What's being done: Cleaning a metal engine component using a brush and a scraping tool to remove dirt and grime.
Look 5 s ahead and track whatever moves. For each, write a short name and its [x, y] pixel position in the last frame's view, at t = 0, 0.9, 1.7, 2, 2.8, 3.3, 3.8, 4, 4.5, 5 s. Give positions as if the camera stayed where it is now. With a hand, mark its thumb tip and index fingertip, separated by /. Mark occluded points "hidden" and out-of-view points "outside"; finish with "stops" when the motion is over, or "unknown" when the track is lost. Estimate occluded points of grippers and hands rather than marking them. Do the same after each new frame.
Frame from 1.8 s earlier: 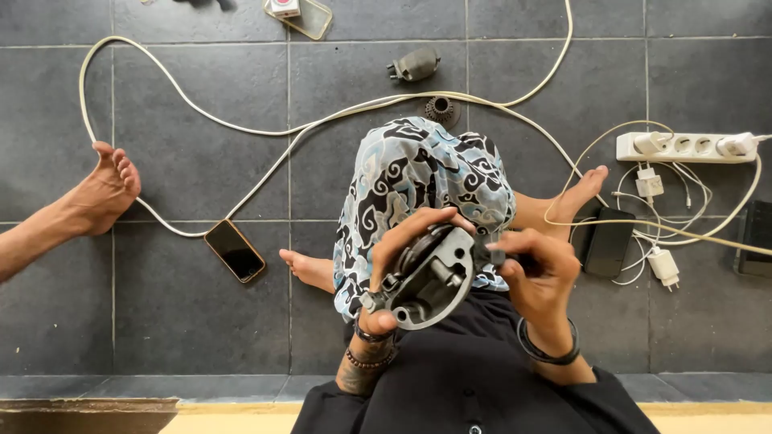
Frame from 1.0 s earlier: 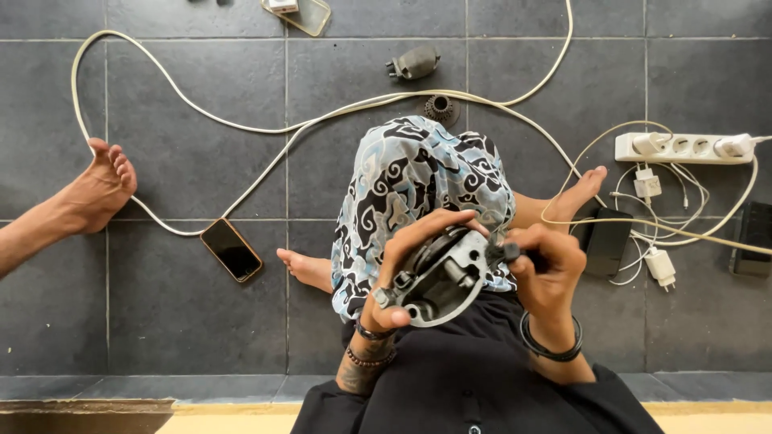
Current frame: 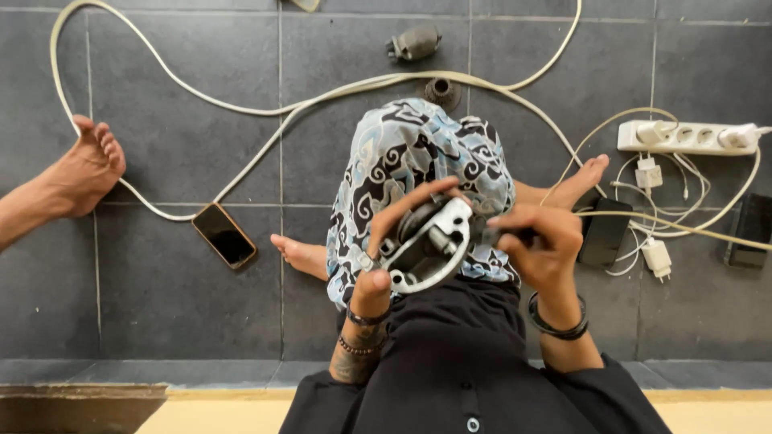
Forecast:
grey metal engine housing: [425, 245] [452, 220] [441, 215] [444, 217] [453, 238] [448, 237] [449, 237] [448, 239] [453, 242] [446, 231]
black long-handled brush: [519, 235] [562, 201] [546, 219] [562, 206] [584, 191] [561, 224] [544, 242] [559, 225] [585, 201] [555, 221]
left hand: [376, 303]/[457, 184] [431, 266]/[449, 157] [442, 262]/[416, 166] [445, 269]/[417, 167] [409, 286]/[458, 181] [393, 273]/[457, 181] [394, 272]/[458, 181] [398, 272]/[461, 185] [411, 279]/[463, 187] [392, 244]/[451, 178]
right hand: [494, 248]/[493, 224] [493, 277]/[514, 215] [474, 299]/[502, 242] [486, 291]/[522, 228] [512, 269]/[554, 207] [496, 313]/[518, 248] [464, 340]/[501, 276] [493, 315]/[520, 249] [505, 272]/[551, 222] [483, 295]/[516, 246]

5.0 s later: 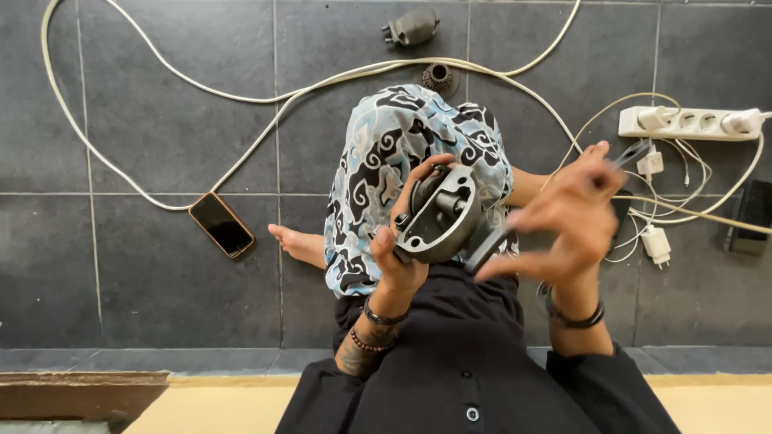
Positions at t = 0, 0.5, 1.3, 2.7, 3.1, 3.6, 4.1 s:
grey metal engine housing: [440, 215] [438, 212] [455, 213] [448, 220] [454, 226] [469, 241] [465, 239]
black long-handled brush: [551, 204] [543, 215] [526, 237] [550, 227] [550, 237] [575, 238] [567, 227]
left hand: [385, 227]/[445, 161] [368, 213]/[450, 157] [388, 206]/[461, 167] [381, 218]/[449, 173] [385, 236]/[469, 166] [416, 268]/[474, 174] [445, 296]/[455, 174]
right hand: [478, 280]/[512, 230] [464, 293]/[505, 239] [442, 304]/[487, 257] [474, 292]/[519, 236] [470, 321]/[519, 256] [515, 325]/[547, 249] [509, 306]/[544, 245]

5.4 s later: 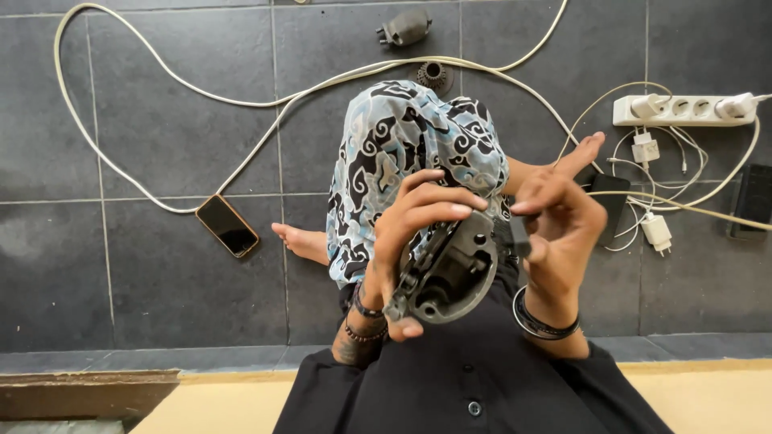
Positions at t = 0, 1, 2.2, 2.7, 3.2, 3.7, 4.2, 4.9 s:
grey metal engine housing: [446, 268] [452, 270] [411, 192] [431, 194] [430, 189] [434, 189] [443, 203] [446, 216]
black long-handled brush: [528, 229] [534, 226] [471, 257] [516, 227] [491, 258] [545, 213] [555, 211] [561, 240]
left hand: [416, 334]/[467, 215] [407, 342]/[475, 212] [423, 261]/[353, 148] [452, 268]/[386, 149] [435, 251]/[375, 142] [455, 244]/[382, 137] [477, 247]/[401, 147] [482, 275]/[408, 153]
right hand: [532, 256]/[522, 219] [537, 253]/[534, 214] [455, 256]/[466, 253] [499, 228]/[511, 226] [465, 261]/[490, 252] [491, 241]/[506, 221] [507, 248]/[524, 220] [497, 281]/[512, 260]

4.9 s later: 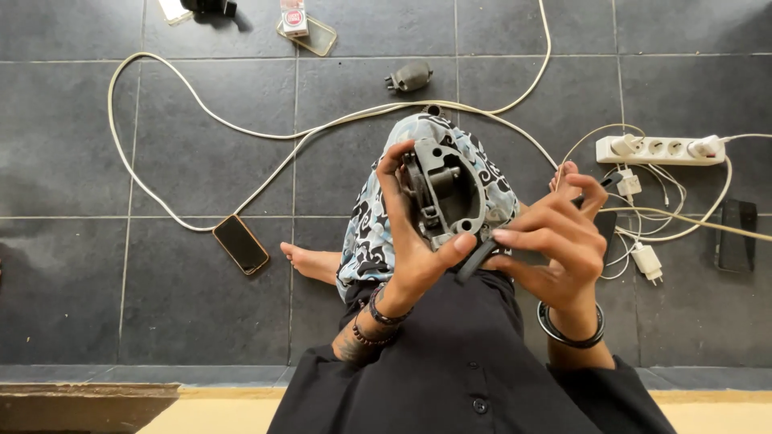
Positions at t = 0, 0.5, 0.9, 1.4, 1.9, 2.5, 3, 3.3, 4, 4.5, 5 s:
grey metal engine housing: [442, 192] [450, 197] [458, 194] [434, 201] [438, 193] [442, 194] [432, 197] [433, 196] [442, 199] [447, 204] [451, 214]
black long-handled brush: [537, 223] [530, 233] [521, 254] [488, 267] [511, 214] [492, 253] [511, 225] [510, 223] [510, 248] [514, 265] [534, 255]
left hand: [468, 233]/[413, 147] [476, 242]/[421, 154] [488, 245]/[415, 158] [456, 270]/[387, 166] [393, 219]/[410, 144] [377, 200]/[437, 138] [373, 188]/[444, 156] [372, 186]/[444, 147] [382, 214]/[434, 152] [436, 254]/[431, 150] [414, 278]/[447, 154]
right hand: [485, 258]/[498, 243] [483, 273]/[497, 251] [505, 264]/[515, 248] [473, 270]/[485, 258] [494, 215]/[506, 214] [464, 257]/[483, 244] [502, 211]/[508, 224] [496, 226]/[512, 222] [489, 252]/[502, 240] [486, 272]/[503, 257] [507, 243]/[520, 252]

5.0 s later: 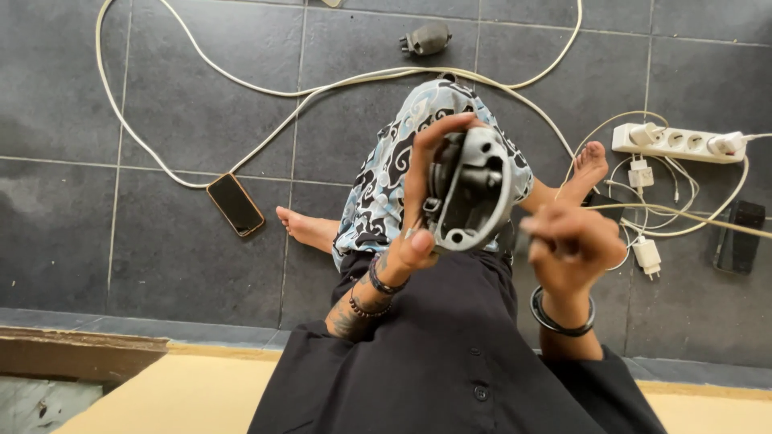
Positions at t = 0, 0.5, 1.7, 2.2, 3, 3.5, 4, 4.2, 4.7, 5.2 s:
grey metal engine housing: [468, 188] [453, 180] [479, 151] [376, 149] [378, 159] [527, 212] [553, 141] [555, 142] [548, 169] [510, 152]
black long-handled brush: [545, 239] [586, 218] [517, 181] [498, 146] [628, 42] [643, 115] [707, 38] [730, 48] [747, 52] [630, 47]
left hand: [422, 256]/[468, 121] [383, 189]/[460, 106] [496, 178]/[465, 101] [377, 153]/[335, 120] [373, 161]/[367, 114] [511, 214]/[554, 148] [508, 93]/[585, 81] [511, 101]/[573, 82] [495, 143]/[562, 110] [471, 111]/[528, 90]
right hand: [518, 225]/[531, 234] [562, 222]/[552, 209] [508, 139]/[480, 138] [467, 139]/[469, 108] [609, 38]/outside [624, 124]/[618, 102] [634, 49]/[658, 89] [627, 116]/[635, 142] [654, 83]/[670, 115] [546, 109]/[567, 135]

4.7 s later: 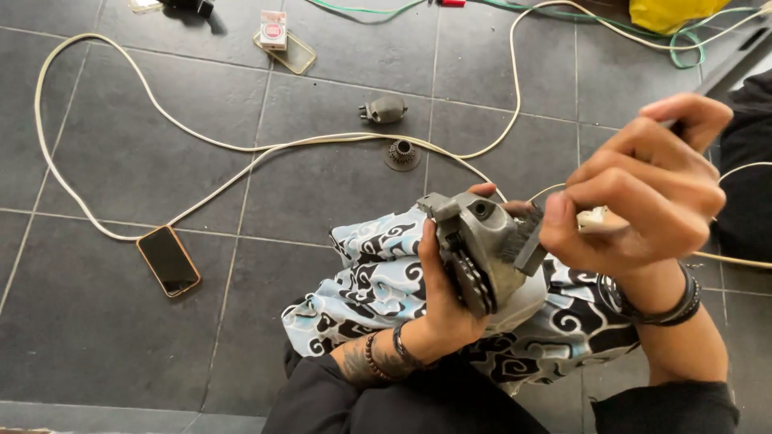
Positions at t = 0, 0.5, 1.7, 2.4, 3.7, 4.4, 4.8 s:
grey metal engine housing: [476, 250] [442, 229] [425, 225] [423, 237] [413, 229] stops
black long-handled brush: [633, 163] [538, 145] [516, 159] [507, 167] [514, 147] [529, 149] [516, 177]
left hand: [425, 221]/[488, 193] [403, 188]/[457, 172] [390, 193]/[447, 172] [382, 204]/[436, 172] [368, 199]/[420, 170] [374, 208]/[420, 176] [371, 202]/[422, 172]
right hand: [558, 183]/[577, 211] [467, 195]/[489, 220] [407, 272]/[454, 266] [468, 300]/[457, 203] [445, 235]/[464, 151] [453, 277]/[459, 166] [464, 317]/[447, 215]

